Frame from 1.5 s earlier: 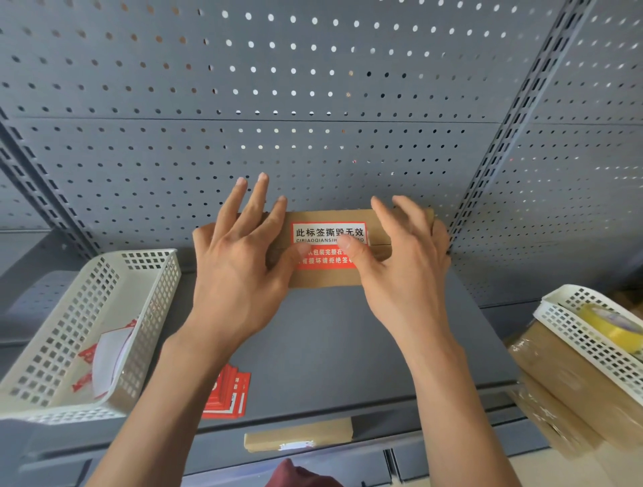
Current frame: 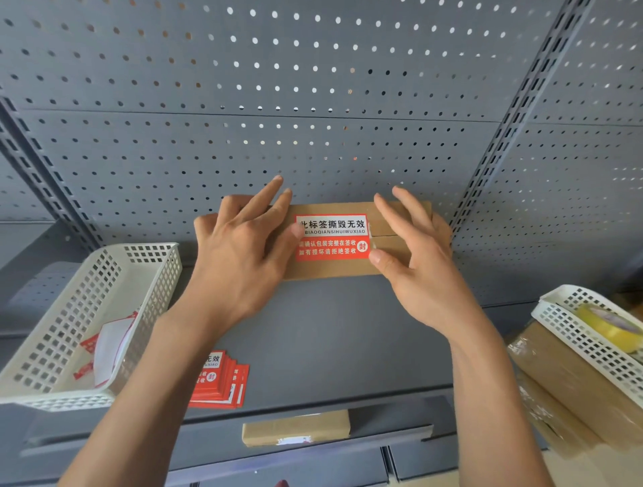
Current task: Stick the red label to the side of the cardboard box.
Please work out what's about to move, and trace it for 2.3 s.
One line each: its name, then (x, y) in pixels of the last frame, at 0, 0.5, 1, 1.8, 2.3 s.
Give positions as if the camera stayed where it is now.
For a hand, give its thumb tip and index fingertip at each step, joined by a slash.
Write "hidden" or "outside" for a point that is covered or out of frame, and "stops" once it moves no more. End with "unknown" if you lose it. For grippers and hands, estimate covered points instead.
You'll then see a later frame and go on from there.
brown cardboard box with red label: (321, 242) (327, 244) (329, 265) (338, 307) (339, 312)
left hand: (297, 224)/(291, 188) (311, 251)/(289, 191) (304, 316)/(288, 213) (296, 391)/(300, 325) (310, 394)/(303, 328)
right hand: (372, 247)/(377, 197) (358, 241)/(375, 196) (376, 285)/(380, 221) (393, 378)/(382, 325) (406, 385)/(387, 336)

